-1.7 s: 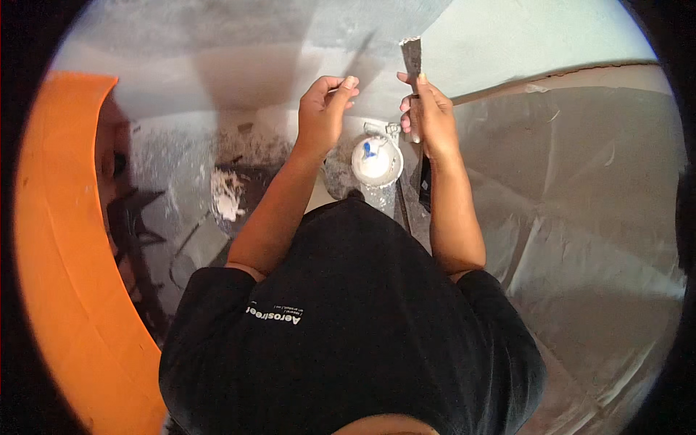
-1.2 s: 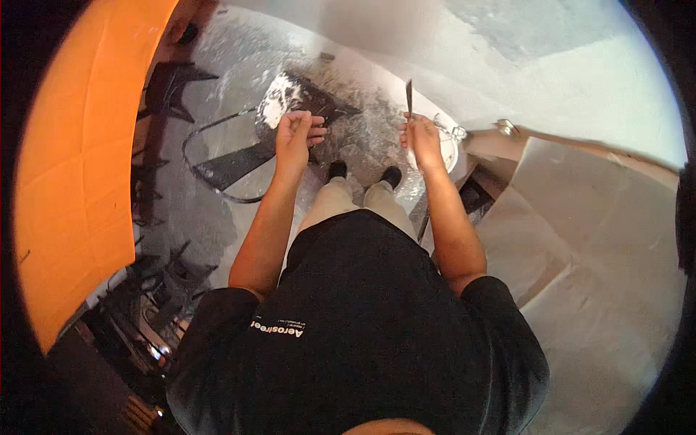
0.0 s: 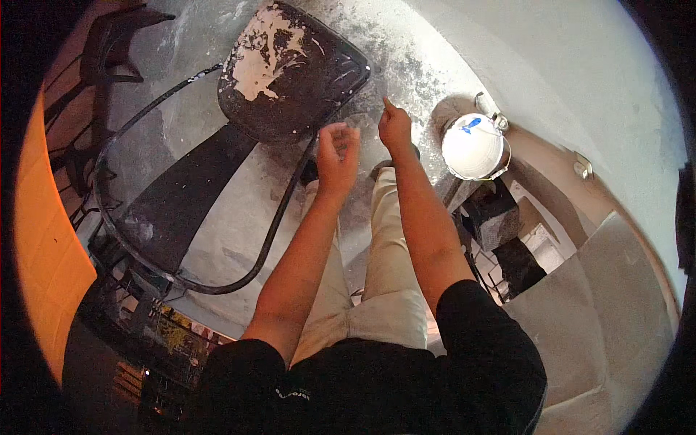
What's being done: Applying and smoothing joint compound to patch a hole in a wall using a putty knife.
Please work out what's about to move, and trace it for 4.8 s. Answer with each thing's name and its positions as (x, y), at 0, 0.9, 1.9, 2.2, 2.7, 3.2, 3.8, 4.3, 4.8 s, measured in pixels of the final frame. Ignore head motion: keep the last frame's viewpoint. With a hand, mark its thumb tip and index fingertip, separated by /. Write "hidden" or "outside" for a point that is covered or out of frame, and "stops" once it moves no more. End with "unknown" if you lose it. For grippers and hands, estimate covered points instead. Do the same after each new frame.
metal putty knife: (385, 96) (650, 212) hidden hidden hidden hidden hidden hidden hidden
left hand: (355, 133)/(344, 127) (591, 199)/(576, 193) unknown
right hand: (384, 112)/(384, 95) (642, 238)/(639, 216) unknown

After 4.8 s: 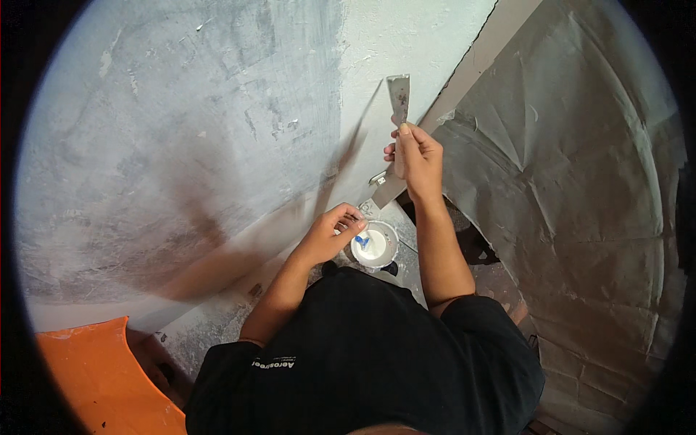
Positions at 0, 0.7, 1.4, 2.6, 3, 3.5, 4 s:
metal putty knife: (400, 112) (362, 96) (391, 133) (337, 129) (334, 115) (326, 120) (320, 125)
left hand: (363, 226)/(360, 221) (332, 195)/(332, 198) (329, 182)/(329, 187) (310, 199)/(309, 200) (318, 193)/(318, 191) (361, 218)/(358, 214) (349, 208)/(346, 207)
right hand: (399, 130)/(392, 121) (351, 121)/(363, 94) (383, 153)/(387, 132) (339, 135)/(354, 144) (333, 119)/(361, 122) (323, 125)/(354, 128) (315, 130)/(349, 134)

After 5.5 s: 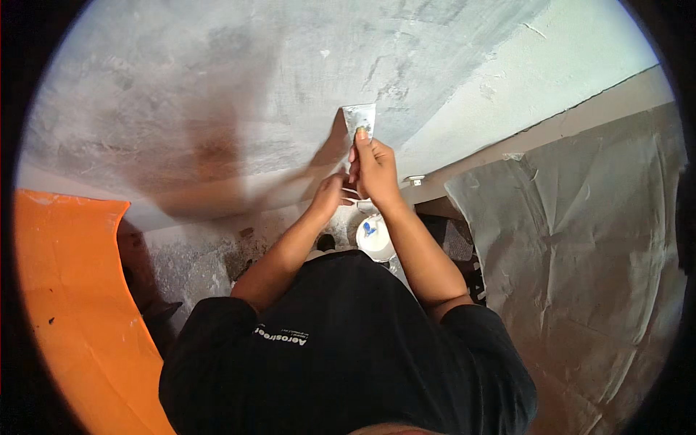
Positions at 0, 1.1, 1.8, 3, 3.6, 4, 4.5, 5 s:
metal putty knife: (361, 130) (343, 86) (354, 93) (380, 86) (384, 76) (387, 77) (392, 75) (399, 79)
left hand: (350, 175)/(359, 186) (339, 133)/(364, 122) (351, 135)/(382, 118) (366, 124)/(385, 112) (366, 116)/(380, 104) (370, 117)/(381, 98) (376, 114)/(392, 99) (380, 113)/(393, 95)
right hand: (360, 133)/(353, 160) (333, 84)/(334, 123) (343, 90)/(346, 130) (378, 80)/(368, 122) (385, 71)/(370, 118) (385, 70)/(372, 117) (392, 67)/(380, 113) (397, 70)/(385, 113)

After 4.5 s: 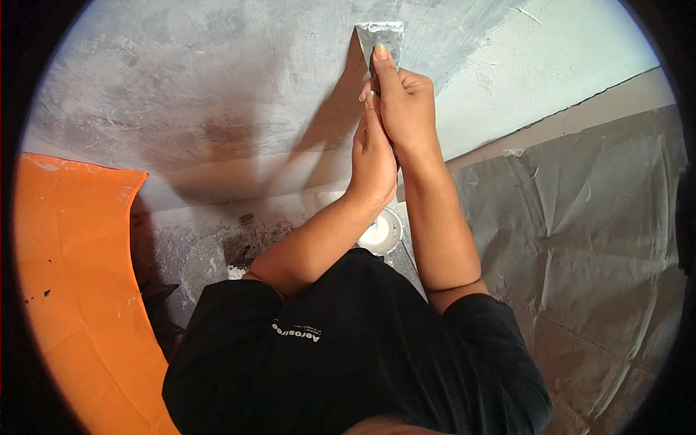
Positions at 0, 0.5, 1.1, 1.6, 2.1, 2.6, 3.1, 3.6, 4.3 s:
metal putty knife: (381, 59) (387, 63) (384, 70) (379, 83) (379, 80) (384, 77) (385, 80) (389, 59) outside
left hand: (363, 96)/(384, 84) (367, 95)/(384, 80) (366, 109)/(381, 102) (363, 115)/(374, 102) (366, 112)/(378, 98) (367, 108)/(378, 92) (368, 116)/(377, 105) (372, 96)/(388, 85) (379, 10)/(395, 5)
right hand: (379, 50)/(367, 95) (384, 53)/(372, 96) (384, 64)/(369, 109) (378, 75)/(365, 115) (378, 73)/(369, 117) (384, 68)/(370, 112) (384, 72)/(370, 113) (387, 54)/(376, 100) outside/(378, 14)

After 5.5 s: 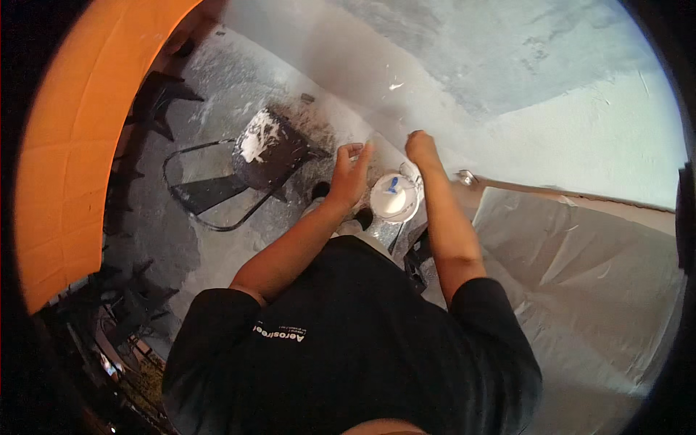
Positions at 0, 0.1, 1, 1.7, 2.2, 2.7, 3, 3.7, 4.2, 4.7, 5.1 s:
metal putty knife: (414, 130) (404, 131) (265, 223) (282, 214) (277, 215) (270, 198) (290, 203) (328, 195) (390, 175) (474, 121) (547, 62)
left hand: (362, 151)/(359, 149) (354, 156)/(347, 153) (217, 208)/(215, 212) (223, 206)/(220, 206) (223, 210)/(219, 209) (225, 212)/(221, 211) (226, 214)/(220, 211) (238, 185)/(237, 188) (351, 158)/(352, 165) (395, 122)/(395, 116) (456, 77)/(446, 80)
right hand: (407, 133)/(410, 137) (397, 134)/(400, 138) (274, 221)/(273, 215) (293, 216)/(290, 212) (278, 212)/(282, 223) (278, 204)/(279, 199) (300, 209)/(299, 205) (322, 195)/(327, 191) (399, 180)/(381, 185) (456, 136)/(483, 119) (522, 70)/(550, 56)

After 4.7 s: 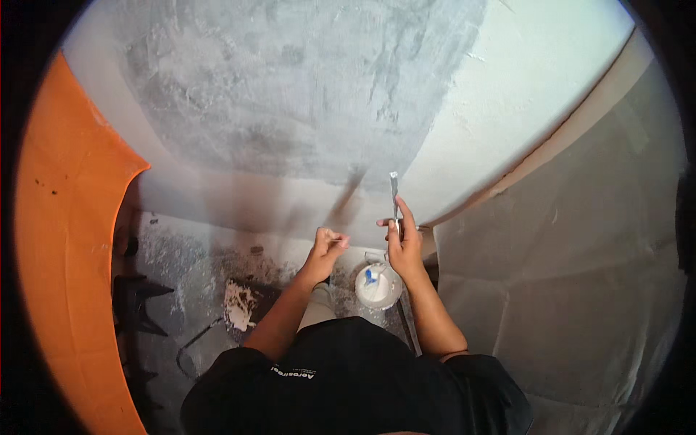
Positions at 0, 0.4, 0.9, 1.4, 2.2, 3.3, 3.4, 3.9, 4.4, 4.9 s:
metal putty knife: (395, 204) (416, 123) (388, 73) (350, 62) (355, 52) (346, 31) (345, 33) (346, 33) (351, 19) (349, 27)
left hand: (341, 241)/(339, 235) (363, 180)/(358, 186) (378, 161)/(380, 165) (335, 107)/(381, 108) (353, 89)/(396, 112) (353, 89)/(346, 50) (354, 87)/(346, 52) unknown
right hand: (390, 225)/(400, 198) (403, 146)/(415, 117) (383, 115)/(380, 63) (341, 86)/(352, 46) (346, 69)/(352, 29) (342, 53)/(351, 12) (344, 52)/(349, 13) (348, 51)/(348, 12) stops

